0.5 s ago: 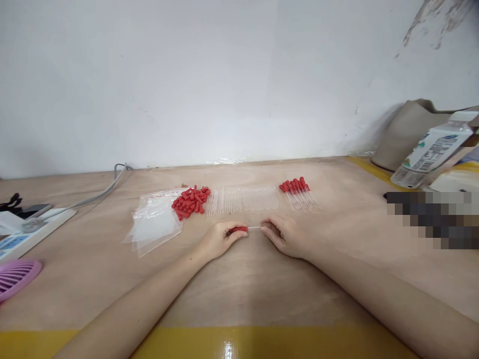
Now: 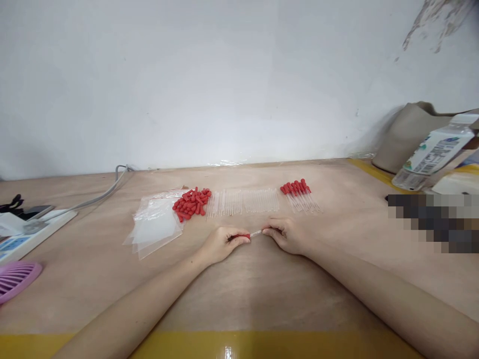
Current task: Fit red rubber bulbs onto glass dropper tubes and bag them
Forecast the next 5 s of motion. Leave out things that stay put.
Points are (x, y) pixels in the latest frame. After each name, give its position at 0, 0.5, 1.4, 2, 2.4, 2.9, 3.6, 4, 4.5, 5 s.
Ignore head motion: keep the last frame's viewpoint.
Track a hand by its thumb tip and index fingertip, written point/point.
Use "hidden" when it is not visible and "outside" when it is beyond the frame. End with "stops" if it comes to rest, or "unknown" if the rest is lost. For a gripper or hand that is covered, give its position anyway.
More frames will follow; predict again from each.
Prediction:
red rubber bulb: (244, 236) (240, 232) (241, 237) (242, 232) (292, 179) (292, 183) (292, 183) (292, 183) hidden hidden
clear glass dropper tube: (260, 231) (259, 230) (259, 236) (258, 232) (300, 191) (299, 195) (301, 197) hidden hidden hidden
left hand: (248, 238)/(252, 239) (247, 236)/(248, 232) (248, 240)/(252, 240) (246, 235)/(249, 230) (242, 231)/(246, 222) (242, 231)/(246, 229) (242, 231)/(245, 231) (242, 231)/(245, 231) (242, 231)/(246, 232) (200, 214)/(205, 211)
right hand: (265, 229)/(261, 235) (266, 233)/(264, 235) (257, 235)/(262, 245) (256, 233)/(262, 243) (296, 190)/(300, 199) (294, 196)/(302, 205) (305, 217)/(313, 213) (292, 207)/(305, 208) (280, 197)/(282, 198) (279, 202)/(280, 205)

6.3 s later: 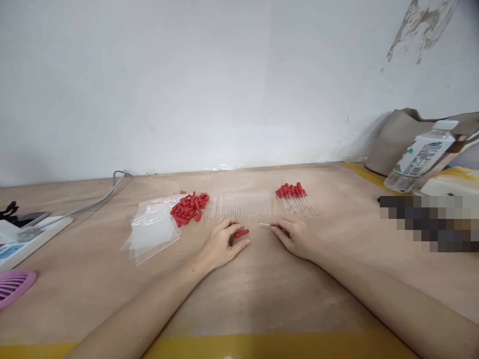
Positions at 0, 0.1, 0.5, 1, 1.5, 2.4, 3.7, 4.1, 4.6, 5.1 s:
red rubber bulb: (241, 233) (241, 233) (243, 230) (244, 236) (241, 239) (241, 242) (296, 183) (298, 187) stops
clear glass dropper tube: (271, 225) (270, 226) (263, 230) (262, 236) (260, 236) (259, 240) (304, 194) (304, 197) hidden hidden
clear glass dropper tube: hidden hidden hidden hidden hidden hidden hidden hidden (272, 205) (276, 216)
left hand: (245, 239)/(247, 230) (246, 237)/(247, 231) (247, 233)/(250, 232) (249, 238)/(252, 239) (249, 242)/(250, 241) (248, 246)/(251, 243) (239, 238)/(242, 232) (239, 238)/(242, 234) (238, 237)/(241, 233) (199, 215)/(196, 218)
right hand: (275, 228)/(270, 229) (274, 229)/(269, 230) (269, 234)/(264, 234) (266, 235)/(258, 239) (265, 239)/(257, 239) (261, 240)/(259, 243) (301, 193)/(304, 199) (293, 197)/(298, 201) (273, 201)/(275, 204) (278, 221)/(275, 218)

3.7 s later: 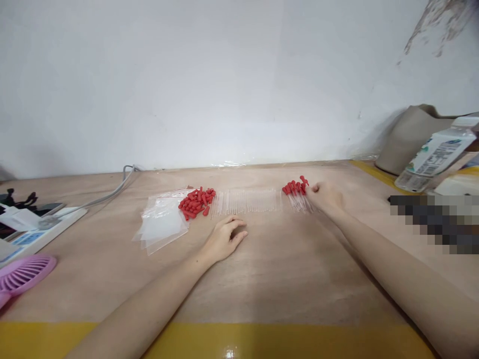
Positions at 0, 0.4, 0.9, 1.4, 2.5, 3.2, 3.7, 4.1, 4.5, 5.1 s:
red rubber bulb: hidden hidden hidden (202, 206) (244, 225) (251, 236) (247, 231) (247, 233) (246, 235) (249, 232)
clear glass dropper tube: hidden hidden (278, 201) (283, 212) (264, 228) (267, 233) stops
left hand: (246, 232)/(249, 226) (245, 232)/(249, 228) (245, 231)/(247, 227) (207, 209)/(203, 211) (249, 227)/(251, 227) (255, 239)/(259, 241) (252, 236)/(254, 231) (253, 237)/(254, 235) (253, 239)/(254, 235) (251, 235)/(255, 227)
right hand: (309, 190)/(311, 196) (300, 193)/(305, 198) (279, 197)/(282, 201) (285, 216)/(281, 214) (270, 230)/(269, 233) (271, 233)/(267, 238) (274, 233)/(267, 233) (271, 235)/(263, 235) (267, 235)/(262, 237) (267, 230)/(269, 236)

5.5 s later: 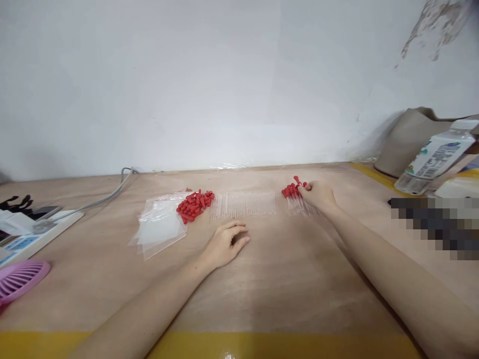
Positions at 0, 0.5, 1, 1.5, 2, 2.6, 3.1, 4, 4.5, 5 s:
red rubber bulb: hidden hidden hidden hidden hidden hidden (199, 192) (237, 224) (240, 225) (244, 231)
clear glass dropper tube: hidden hidden hidden (278, 203) (284, 220) (275, 229) (275, 229) (262, 219) (258, 225) (259, 229)
left hand: (248, 238)/(251, 233) (248, 238)/(252, 232) (248, 238)/(252, 232) (248, 238)/(252, 233) (248, 238)/(253, 233) (213, 202)/(210, 202) (202, 192)/(198, 193) (243, 227)/(243, 226) (245, 228)/(247, 225) (246, 233)/(251, 233)
right hand: (300, 189)/(303, 196) (289, 199)/(294, 203) (291, 198)/(292, 202) (282, 205)/(285, 209) (288, 223)/(291, 226) (284, 231)/(276, 231) (283, 230)/(275, 231) (267, 222)/(261, 221) (262, 227)/(256, 228) (262, 230)/(256, 233)

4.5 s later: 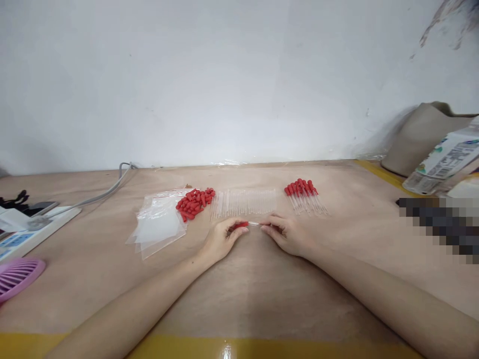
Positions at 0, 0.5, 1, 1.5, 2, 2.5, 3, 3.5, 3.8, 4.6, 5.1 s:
red rubber bulb: (242, 224) (246, 231) (246, 234) (244, 233) (243, 236) (244, 238) (243, 236) (243, 236) (241, 232) (315, 188) (319, 191)
clear glass dropper tube: (260, 225) (261, 229) (263, 230) (263, 232) (261, 234) (261, 237) (261, 235) (260, 235) (259, 234) (322, 201) (327, 207)
left hand: (247, 228)/(249, 225) (248, 233)/(253, 233) (252, 238)/(254, 233) (249, 237)/(251, 234) (250, 239)/(252, 236) (249, 241)/(254, 239) (249, 240)/(251, 237) (249, 240)/(250, 237) (247, 237)/(249, 232) (243, 233)/(246, 231) (243, 232)/(245, 232)
right hand: (264, 227)/(258, 228) (265, 230)/(258, 234) (269, 232)/(260, 229) (270, 232)/(263, 234) (263, 235)/(260, 238) (260, 236)/(267, 247) (262, 236)/(259, 240) (259, 234)/(262, 244) (259, 234)/(262, 241) (300, 191)/(308, 204) (277, 201)/(282, 206)

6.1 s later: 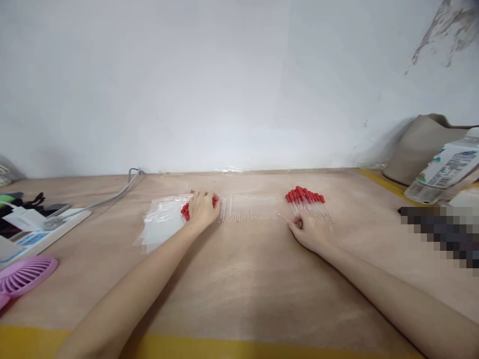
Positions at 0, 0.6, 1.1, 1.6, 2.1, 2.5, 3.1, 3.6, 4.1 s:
red rubber bulb: (213, 200) (214, 192) (242, 236) (247, 225) (248, 232) (247, 230) (249, 238) stops
clear glass dropper tube: (287, 220) (288, 221) (288, 220) (287, 219) (268, 231) (267, 230) (266, 238) stops
left hand: (219, 201)/(218, 202) (221, 194)/(216, 199) (244, 238)/(238, 230) (246, 230)/(242, 231) (250, 235)/(255, 232) (250, 234)/(253, 232) (252, 240)/(256, 241) (254, 243)/(257, 242) (253, 244)/(255, 241)
right hand: (291, 221)/(296, 225) (292, 222)/(296, 225) (289, 223)/(294, 222) (289, 220)/(291, 224) (273, 234)/(267, 235) (273, 233)/(267, 234) (270, 239)/(265, 242) (272, 242)/(264, 240) (273, 242)/(269, 244)

